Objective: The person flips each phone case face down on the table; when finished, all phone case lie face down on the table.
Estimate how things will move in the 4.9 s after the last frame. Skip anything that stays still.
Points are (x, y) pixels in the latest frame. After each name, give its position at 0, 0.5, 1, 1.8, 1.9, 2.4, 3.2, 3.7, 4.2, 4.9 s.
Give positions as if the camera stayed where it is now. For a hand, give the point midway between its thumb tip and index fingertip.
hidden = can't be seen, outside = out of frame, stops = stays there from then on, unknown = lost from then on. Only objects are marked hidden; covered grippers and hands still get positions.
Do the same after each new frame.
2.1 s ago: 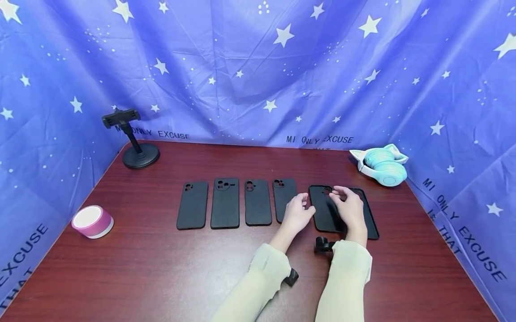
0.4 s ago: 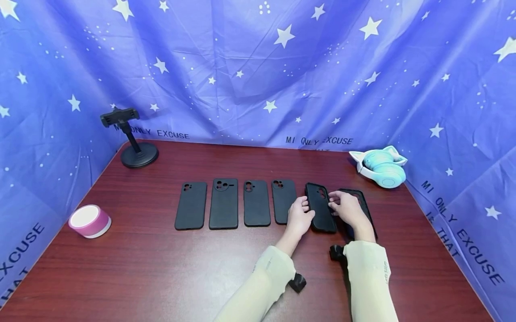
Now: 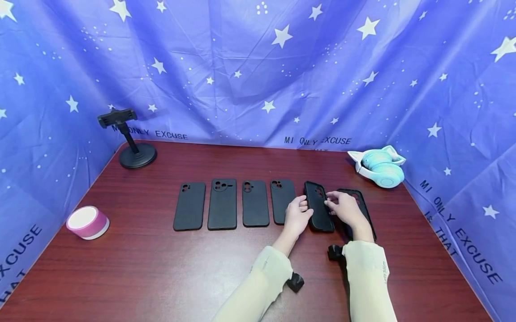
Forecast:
left hand: (314, 203) (310, 200) (311, 200) (314, 199) (315, 199) (316, 201) (318, 201) (316, 201) (316, 201) (331, 204)
right hand: (330, 198) (323, 198) (321, 197) (319, 193) (319, 193) (324, 191) (333, 199) (330, 198) (329, 200) (367, 197)

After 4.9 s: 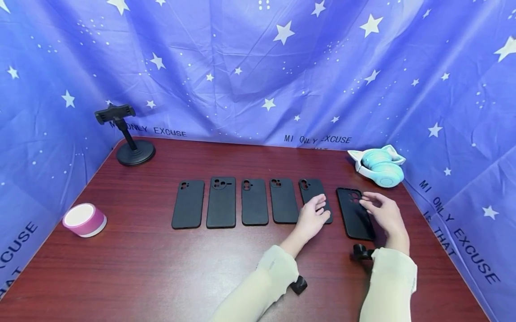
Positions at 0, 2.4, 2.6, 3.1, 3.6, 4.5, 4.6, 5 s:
black phone case: (356, 214) (353, 213) (354, 213) (352, 208) (351, 205) (354, 204) stops
left hand: (331, 203) (349, 210) (349, 209) (350, 203) (351, 199) (359, 199) (361, 200) (363, 204)
right hand: (367, 197) (369, 211) (369, 210) (365, 204) (365, 201) (365, 195) stops

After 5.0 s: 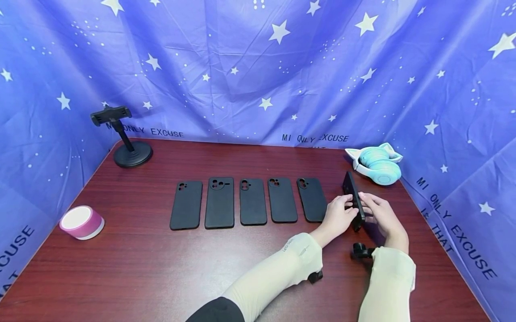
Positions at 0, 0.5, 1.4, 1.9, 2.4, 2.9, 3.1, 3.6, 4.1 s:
black phone case: (354, 201) (354, 200) (351, 198) (346, 198) stops
left hand: (361, 202) (361, 205) (355, 207) (352, 206) (349, 204) (349, 202) (350, 202) (337, 187) (297, 184)

